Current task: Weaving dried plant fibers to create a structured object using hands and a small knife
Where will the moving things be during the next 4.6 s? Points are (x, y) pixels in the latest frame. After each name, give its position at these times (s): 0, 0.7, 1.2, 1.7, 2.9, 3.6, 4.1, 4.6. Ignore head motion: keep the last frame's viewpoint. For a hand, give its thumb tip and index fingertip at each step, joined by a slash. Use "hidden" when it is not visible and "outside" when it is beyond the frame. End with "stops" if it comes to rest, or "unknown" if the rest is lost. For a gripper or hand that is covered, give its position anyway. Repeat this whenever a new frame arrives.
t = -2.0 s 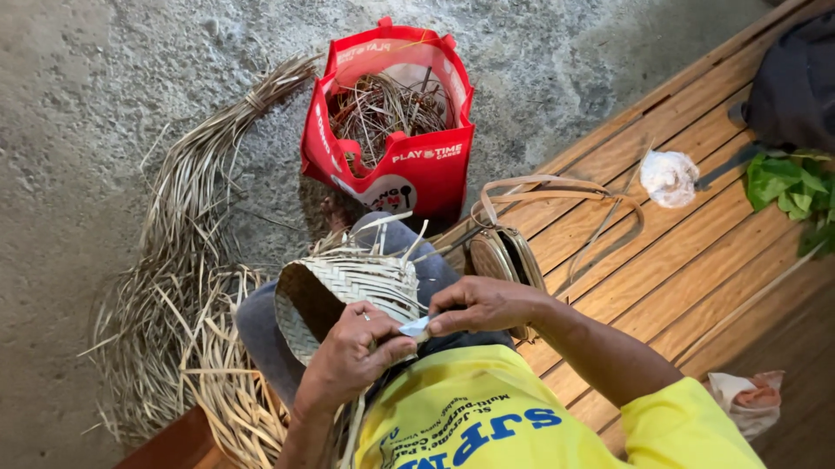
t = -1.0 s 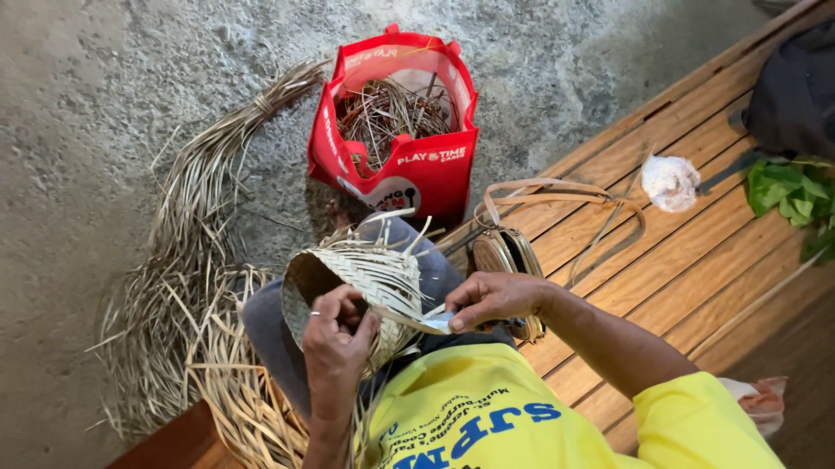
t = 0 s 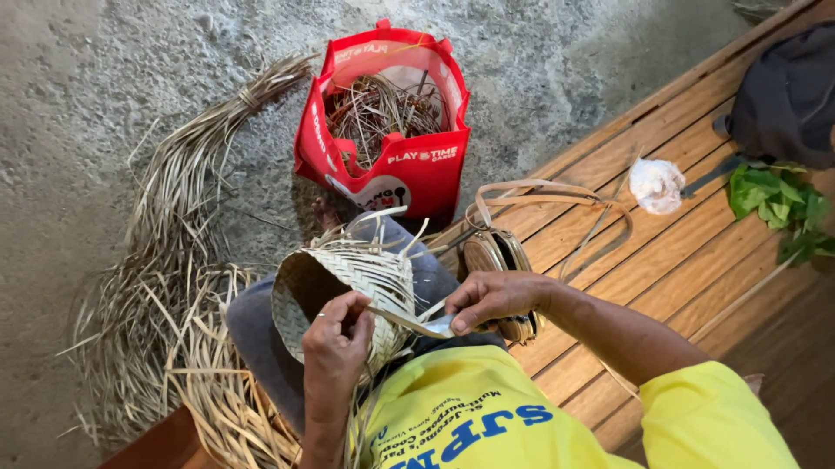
small knife: (441, 326) (492, 239) (437, 80) (403, 236) (581, 237) (414, 324) stops
left hand: (371, 320)/(367, 297) (355, 315)/(346, 297) (372, 307)/(364, 294) (377, 303)/(375, 295) (343, 338)/(332, 340) (346, 342)/(342, 334) (334, 356)/(337, 342) (336, 340)/(338, 348)
right hand: (458, 331)/(461, 334) (503, 252)/(495, 252) (420, 101)/(452, 93) (437, 247)/(419, 242) (576, 247)/(566, 237) (405, 340)/(409, 317) (411, 343)/(415, 323) (408, 341)/(415, 324)

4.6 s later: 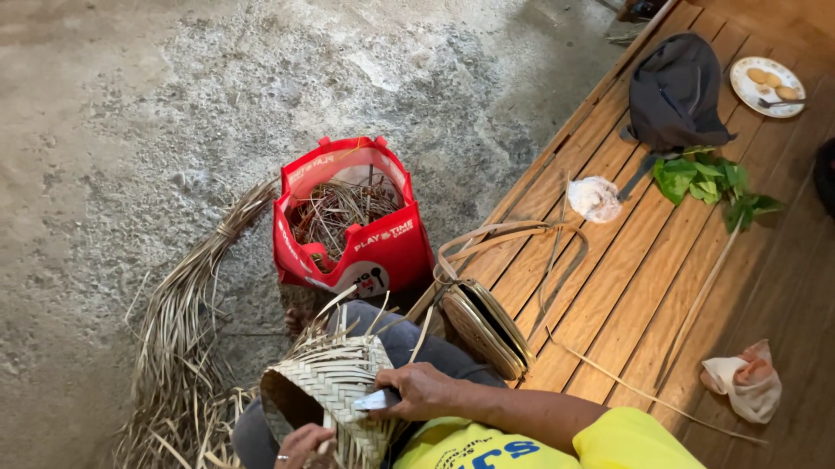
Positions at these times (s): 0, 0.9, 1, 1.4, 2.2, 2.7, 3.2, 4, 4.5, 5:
small knife: (380, 399) (372, 400) (371, 402) (374, 394) (353, 404) (349, 409) (351, 412) (355, 410) (354, 405) (360, 408)
partly woven fiber basket: (329, 393) (313, 398) (313, 397) (307, 395) (306, 398) (309, 401) (311, 400) (314, 395) stops
left hand: (327, 431)/(332, 439) (290, 440)/(299, 442) (294, 439)/(300, 442) (301, 434)/(306, 435) (323, 438)/(284, 397) (318, 435)/(315, 414) (326, 428)/(326, 419) (329, 427)/(330, 413) (330, 429)/(330, 412) (338, 429)/(339, 420)
right hand: (378, 417)/(383, 396) (371, 418)/(370, 400) (372, 419)/(370, 401) (374, 407)/(372, 388) (365, 407)/(351, 397) (363, 411)/(347, 402) (364, 409)/(348, 401) (368, 408)/(352, 401) (366, 414)/(348, 398) (374, 412)/(350, 405)

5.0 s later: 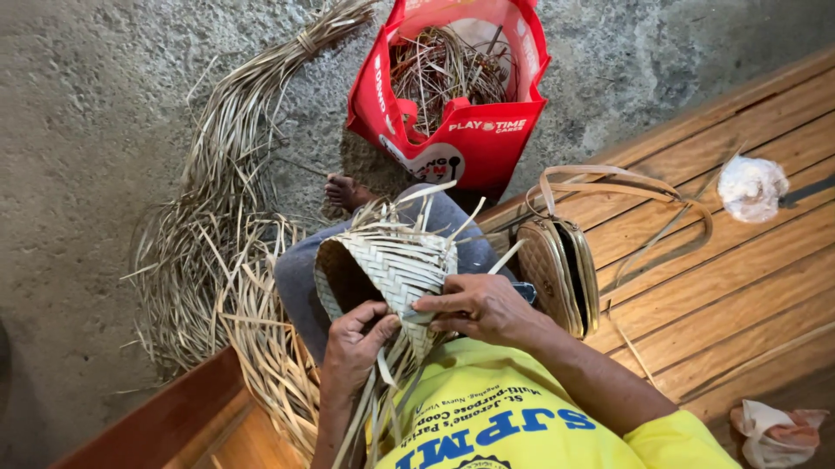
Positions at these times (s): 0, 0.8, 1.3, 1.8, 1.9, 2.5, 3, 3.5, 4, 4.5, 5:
small knife: (424, 315) (422, 320) (420, 319) (417, 322) (417, 321) (416, 320) (416, 319) (415, 325) (426, 328) (431, 303) (476, 305)
left hand: (396, 324)/(398, 314) (395, 330)/(396, 319) (379, 353)/(385, 337) (380, 371)/(379, 369) (368, 366)/(372, 363) (358, 331)/(354, 328) (366, 317)/(361, 319) (385, 304)/(377, 305) (396, 295)/(393, 313) (402, 304)/(401, 322) (396, 307)/(394, 327)
right hand: (436, 325)/(416, 309) (432, 336)/(414, 310) (429, 335)/(413, 310) (427, 336)/(411, 313) (427, 335)/(410, 311) (427, 333)/(409, 310) (423, 332)/(410, 310) (423, 341)/(409, 313) (423, 317)/(414, 304) (422, 330)/(429, 324) (467, 328)/(467, 326)

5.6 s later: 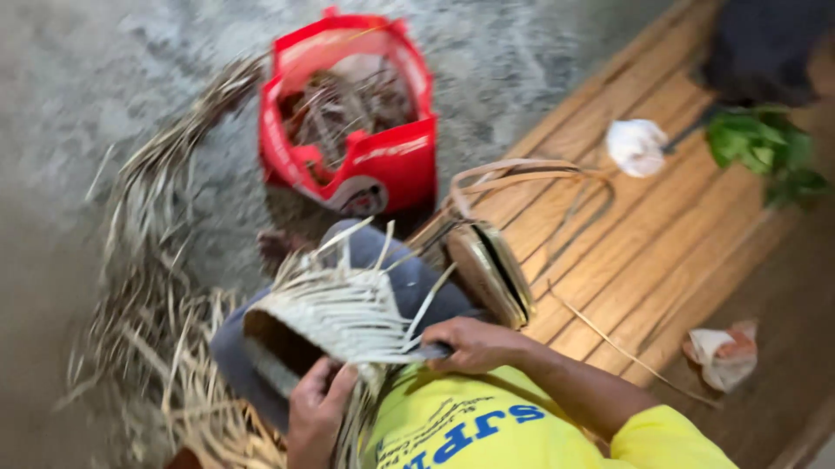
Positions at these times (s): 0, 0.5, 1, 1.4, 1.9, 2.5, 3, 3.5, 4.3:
small knife: (432, 350) (397, 366) (380, 371) (380, 371) (377, 376) (395, 375) (367, 349) stops
left hand: (350, 375)/(355, 373) (338, 380)/(340, 381) (342, 374)/(346, 380) (344, 375)/(348, 382) (345, 376)/(351, 382) (353, 382)/(350, 355) (330, 371)/(345, 375) (327, 373)/(336, 370) (329, 374)/(312, 354)
right hand: (436, 367)/(436, 360) (409, 373)/(390, 364) (399, 375)/(392, 366) (393, 378)/(391, 376) (396, 382)/(381, 375) (389, 396)/(389, 394) (369, 347)/(366, 334) (374, 357)/(368, 350) (361, 371)/(366, 348)

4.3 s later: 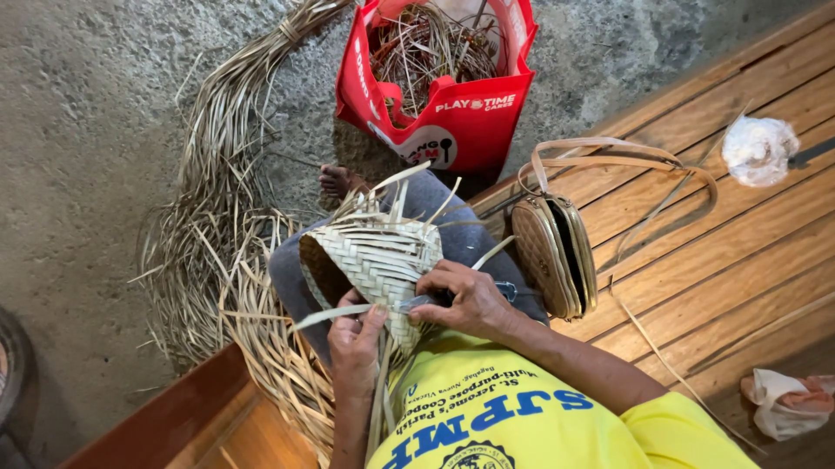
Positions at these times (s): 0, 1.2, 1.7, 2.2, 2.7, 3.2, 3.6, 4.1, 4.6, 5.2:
partly woven fiber basket: (372, 275) (378, 274) (379, 274) (379, 272) (381, 271) (382, 272) stops
left hand: (381, 312)/(369, 289) (368, 300)/(352, 306) (371, 295)/(358, 304) (373, 295)/(360, 296) (376, 295)/(366, 294) (372, 293)/(361, 295) (377, 292)/(364, 294) (377, 292)/(362, 292) (376, 282)/(363, 284) (384, 295)/(371, 294)

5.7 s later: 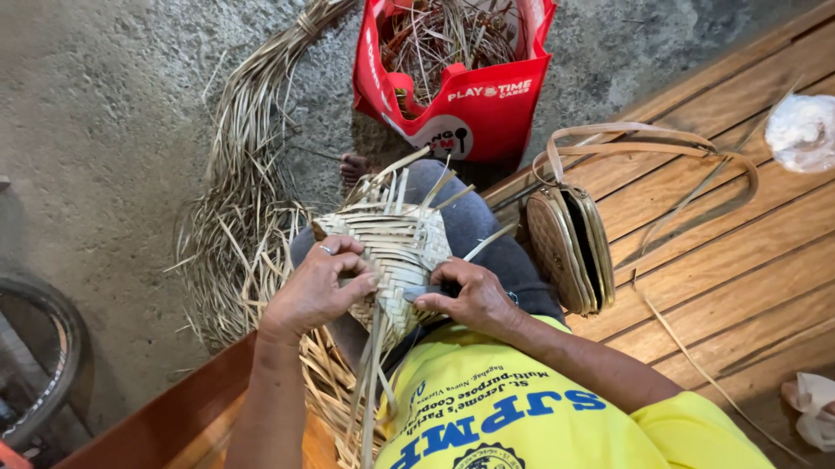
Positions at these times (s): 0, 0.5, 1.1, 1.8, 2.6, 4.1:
small knife: (427, 292) (425, 292) (426, 290) (425, 293) (426, 292) (450, 295)
right hand: (417, 302)/(433, 288) (416, 304)/(431, 292) (417, 304)/(431, 289) (416, 304)/(431, 292) (418, 304)/(431, 291) (437, 307)/(443, 286)

